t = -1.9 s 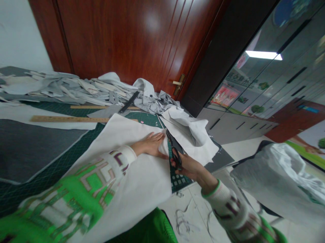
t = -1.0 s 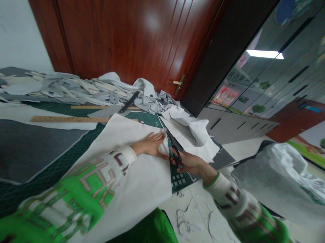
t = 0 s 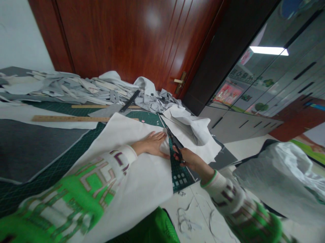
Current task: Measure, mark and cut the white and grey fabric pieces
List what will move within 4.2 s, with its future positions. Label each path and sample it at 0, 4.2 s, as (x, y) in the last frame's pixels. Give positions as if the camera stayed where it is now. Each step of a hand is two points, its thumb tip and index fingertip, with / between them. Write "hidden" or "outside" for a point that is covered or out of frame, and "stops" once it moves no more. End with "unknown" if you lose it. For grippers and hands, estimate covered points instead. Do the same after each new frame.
black scissors: (176, 148) (207, 136)
white fabric panel: (136, 172) (160, 148)
left hand: (169, 158)/(168, 136) (182, 117)/(164, 103)
right hand: (173, 147)/(174, 153) (191, 166)/(187, 139)

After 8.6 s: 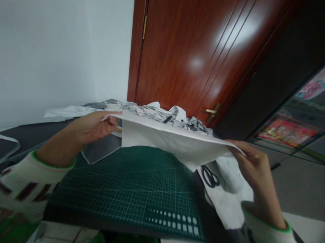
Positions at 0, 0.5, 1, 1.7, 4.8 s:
white fabric panel: (170, 140) (147, 186) (144, 188) stops
right hand: (227, 148)/(223, 146) (202, 224)/(190, 217) unknown

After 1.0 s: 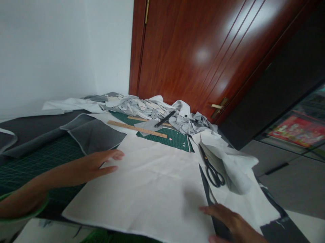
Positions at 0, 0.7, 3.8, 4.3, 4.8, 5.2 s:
grey fabric panel with white backing: (94, 134) (94, 134) (94, 134) (87, 138) (98, 121) (125, 127)
left hand: (115, 165)/(121, 156) (138, 150)/(140, 139) (85, 138)/(77, 125) (79, 122)/(78, 118) unknown

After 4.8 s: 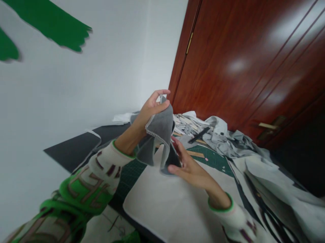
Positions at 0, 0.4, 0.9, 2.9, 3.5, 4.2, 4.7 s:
grey fabric panel with white backing: (158, 135) (178, 143) (207, 139) (263, 203) (196, 196) (192, 202) (193, 205)
right hand: (167, 166)/(170, 139) (199, 154)/(198, 158) (256, 158)/(250, 156) unknown

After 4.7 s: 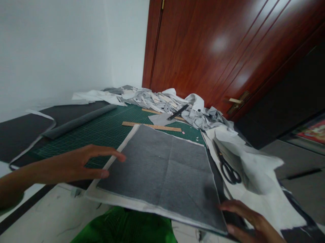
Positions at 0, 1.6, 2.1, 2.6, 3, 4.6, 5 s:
white fabric panel: (112, 198) (123, 188) (136, 105) hidden hidden hidden hidden
grey fabric panel with white backing: (165, 172) (146, 164) (141, 162) (198, 120) (220, 104) hidden hidden
left hand: (110, 173)/(123, 160) (134, 126)/(132, 128) unknown

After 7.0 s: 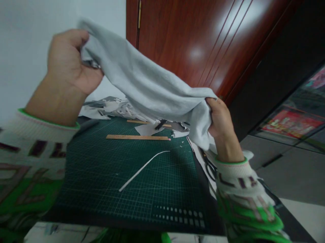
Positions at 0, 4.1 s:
soft light grey cloth: (152, 88) (172, 168)

